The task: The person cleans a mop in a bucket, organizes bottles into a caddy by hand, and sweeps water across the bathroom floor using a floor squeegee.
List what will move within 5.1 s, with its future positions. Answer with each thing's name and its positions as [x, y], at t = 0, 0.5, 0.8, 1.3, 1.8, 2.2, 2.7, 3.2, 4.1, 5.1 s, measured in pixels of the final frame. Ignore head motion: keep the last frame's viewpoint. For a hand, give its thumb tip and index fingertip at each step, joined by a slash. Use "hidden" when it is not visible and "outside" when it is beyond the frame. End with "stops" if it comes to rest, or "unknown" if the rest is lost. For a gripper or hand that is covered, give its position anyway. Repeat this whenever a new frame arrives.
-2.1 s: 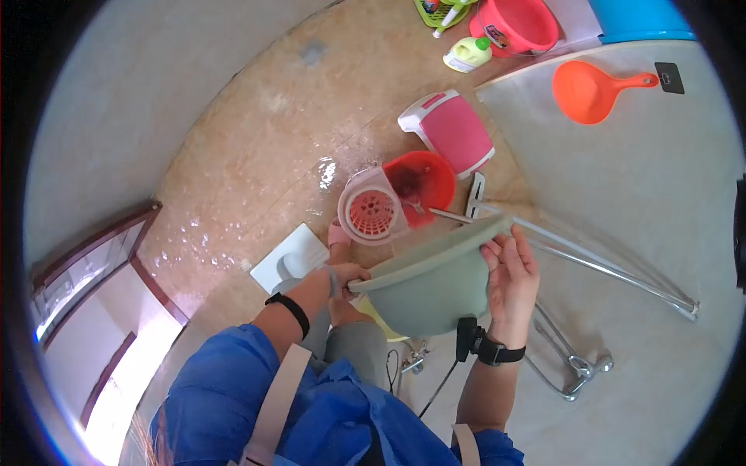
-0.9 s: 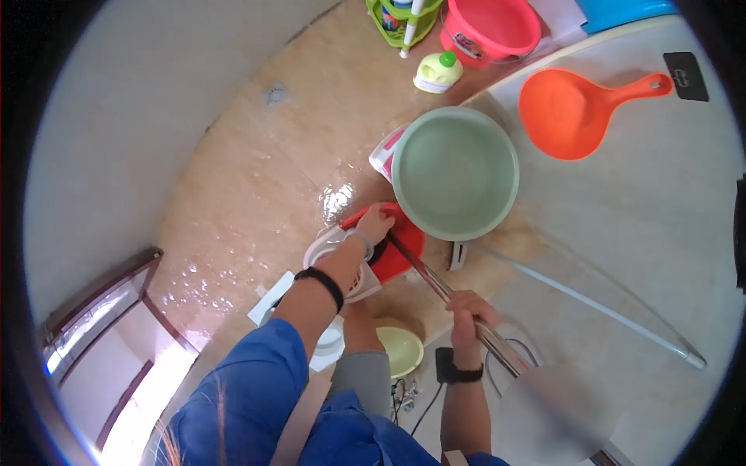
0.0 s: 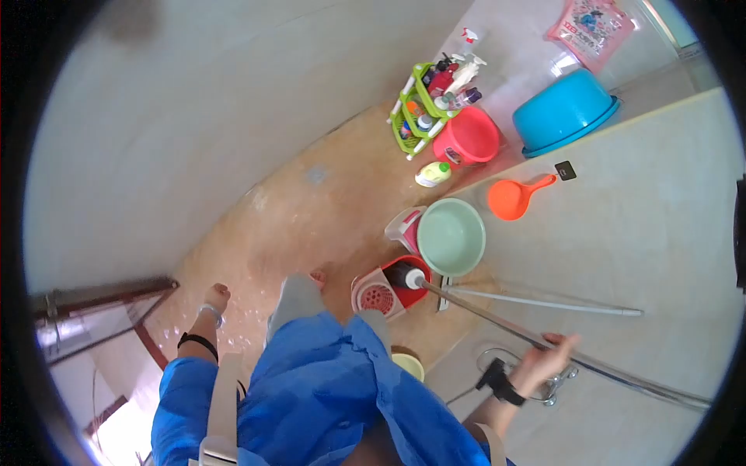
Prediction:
mop with steel handle: [501, 323] [507, 321] [520, 386] [509, 332] [486, 331] [502, 349] [509, 337] [495, 315] [453, 365] [452, 397]
left hand: [230, 293]/[228, 290] [262, 314]/[259, 306] [267, 314]/[264, 308] [249, 317]/[248, 312] [259, 326]/[256, 319] [264, 323]/[262, 317] [267, 309]/[265, 302] [261, 326]/[259, 319] [476, 402]/[481, 397] [436, 418]/[434, 406]
right hand: [576, 337]/[559, 341] [513, 308]/[508, 316] [632, 463]/[630, 427] [555, 331]/[547, 333] [489, 318]/[484, 328] [588, 362]/[574, 368] [668, 407]/[657, 394] [513, 305]/[508, 315] unknown

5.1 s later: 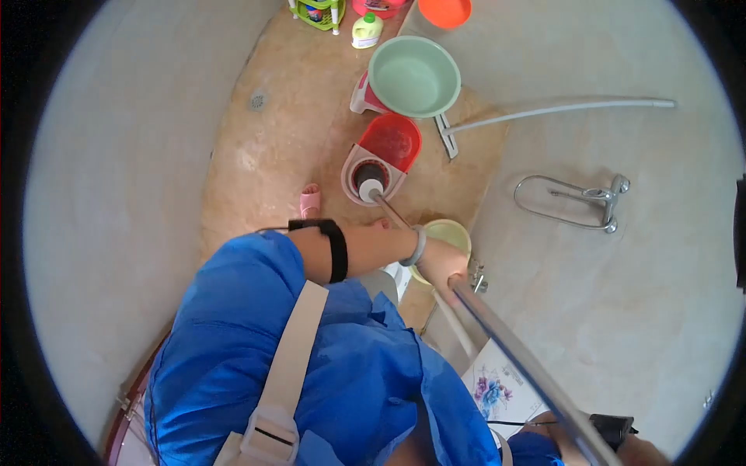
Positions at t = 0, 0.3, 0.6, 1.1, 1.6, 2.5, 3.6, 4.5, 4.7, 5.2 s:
mop with steel handle: [443, 271] [472, 216] [482, 197] [467, 226] [247, 79] [222, 143] [238, 141] [256, 151] [273, 157] [332, 159]
red mop bucket with wringer: [381, 158] [381, 158] [381, 158] [381, 158] [381, 158] [389, 175] [391, 235] [398, 198] [395, 186] [401, 179]
left hand: [451, 301]/[444, 283] [462, 259]/[453, 247] [462, 239]/[456, 236] [442, 251]/[443, 248] [261, 40]/[244, 54] [227, 149]/[216, 159] [233, 160]/[224, 168] [258, 163]/[246, 170] [267, 163]/[258, 170] [339, 173]/[300, 170]

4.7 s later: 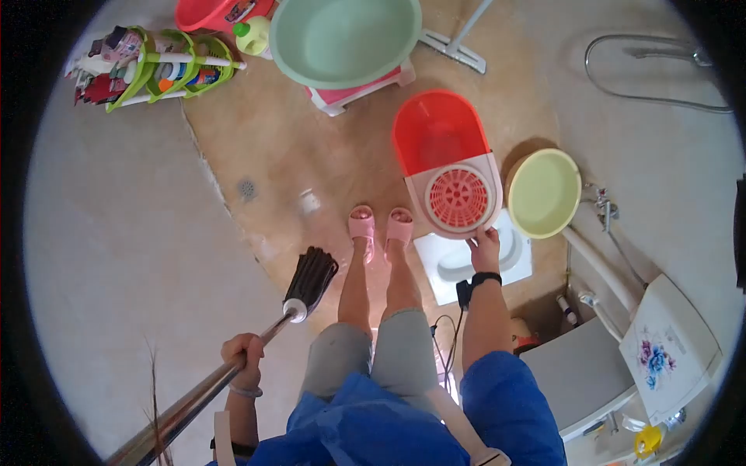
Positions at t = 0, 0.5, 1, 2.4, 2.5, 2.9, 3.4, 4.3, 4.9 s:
mop with steel handle: [242, 356] outside hidden hidden hidden hidden hidden hidden hidden
red mop bucket with wringer: [448, 163] [450, 146] stops
green tiered corner caddy: [173, 66] [173, 66] [173, 66] [173, 66] [173, 66] [173, 66] [174, 54] [139, 61] [142, 60]
left hand: [255, 339]/[254, 354] outside unknown
right hand: [480, 225]/[481, 225] [497, 294]/[500, 288] [511, 377]/[509, 370] [115, 105]/[133, 94] [102, 107]/[117, 97] [111, 67]/[121, 60] [138, 60]/[146, 55] [115, 106]/[118, 108] [121, 79]/[129, 78]

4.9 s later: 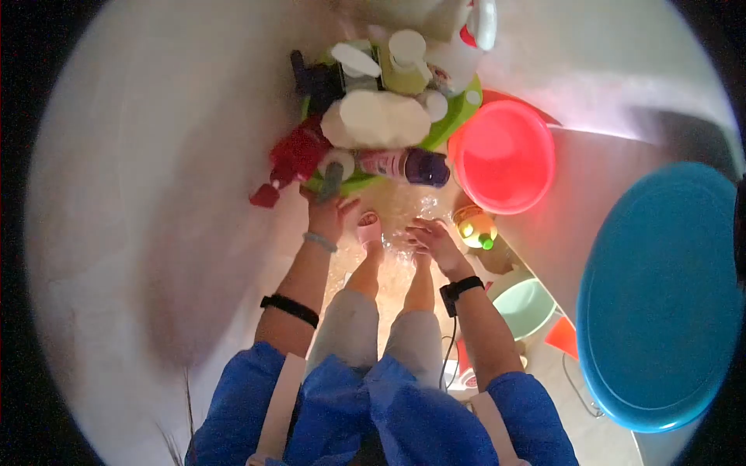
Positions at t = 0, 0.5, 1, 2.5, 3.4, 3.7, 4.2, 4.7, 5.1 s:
green tiered corner caddy: [390, 122] [380, 102] [395, 89] stops
pink bottle with purple cap: [404, 165] [404, 165] [404, 165] [357, 195] [409, 225] [409, 222] [361, 162] [341, 129] [374, 121]
small bottle with grey pump: [335, 170] [335, 170] [424, 155] [368, 153] [370, 132] [364, 130] [327, 107] stops
left hand: [339, 189]/[335, 179] [324, 146]/[310, 138] [399, 147]/[371, 115] [350, 143]/[344, 125] [372, 143]/[367, 109] [363, 135]/[360, 103] [316, 111]/[307, 91] [326, 153]/[297, 118] [378, 134]/[359, 103]
right hand: [415, 230]/[412, 219] [435, 290]/[432, 280] [492, 338]/[487, 333] [365, 203]/[364, 193] [443, 233]/[464, 196] [445, 240]/[473, 205] [396, 190]/[411, 150] [363, 171]/[376, 136] [448, 283]/[457, 264]

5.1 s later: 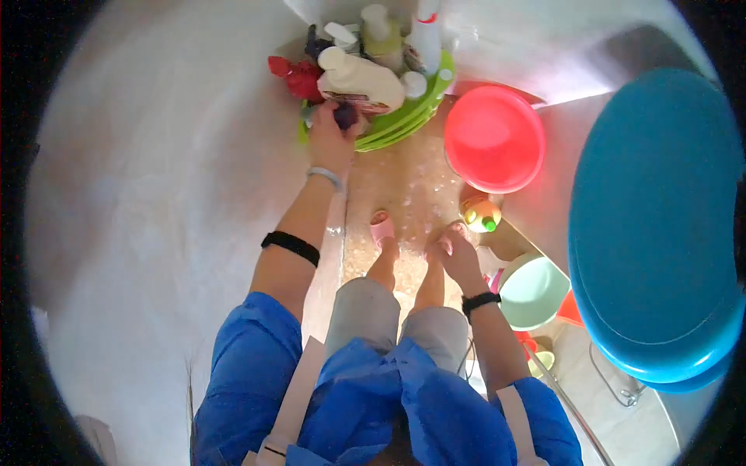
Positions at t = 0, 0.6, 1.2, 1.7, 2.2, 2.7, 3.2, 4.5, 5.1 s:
mop with steel handle: [556, 388] [556, 388] [556, 388] [556, 388] [556, 388] [556, 388] [580, 400] [573, 416] [585, 380]
left hand: [352, 125]/[333, 105] [336, 144]/[311, 109] [341, 127]/[321, 93] [370, 240]/[370, 211] [415, 361]/[424, 341] [460, 356]/[471, 340] [575, 434]/[586, 424] [550, 460]/[570, 453] [379, 407]/[372, 401]
right hand: [438, 249]/[445, 231] [513, 336]/[518, 331] [462, 411]/[466, 409] [460, 417]/[463, 412] [424, 435]/[422, 434] [432, 435]/[429, 432] [388, 435]/[379, 434] [481, 463]/[478, 464] [520, 448]/[520, 446]

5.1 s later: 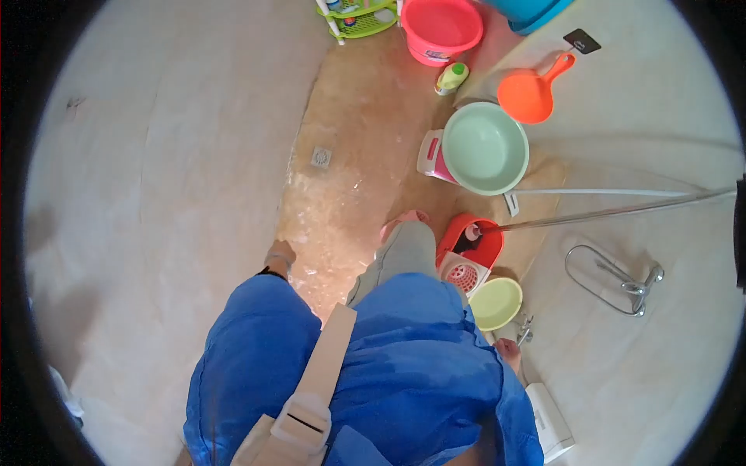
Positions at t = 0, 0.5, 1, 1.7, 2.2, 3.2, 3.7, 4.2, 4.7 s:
red mop bucket with wringer: [469, 254] [469, 254] [469, 254] [472, 227] [486, 223] stops
left hand: [298, 250]/[292, 244] [400, 239]/[403, 227] [437, 297]/[435, 282] [507, 249]/[499, 236] [490, 256]/[489, 252] [491, 289]/[490, 280] [477, 287]/[476, 282] [477, 286]/[475, 279] [480, 276]/[475, 273]
right hand: [499, 341]/[498, 341] [464, 351]/[463, 352] [484, 383]/[478, 390] [450, 365]/[446, 367] [462, 352]/[459, 353] [503, 323]/[501, 324] [511, 325]/[507, 319] [523, 332]/[519, 327] [538, 324]/[535, 320]

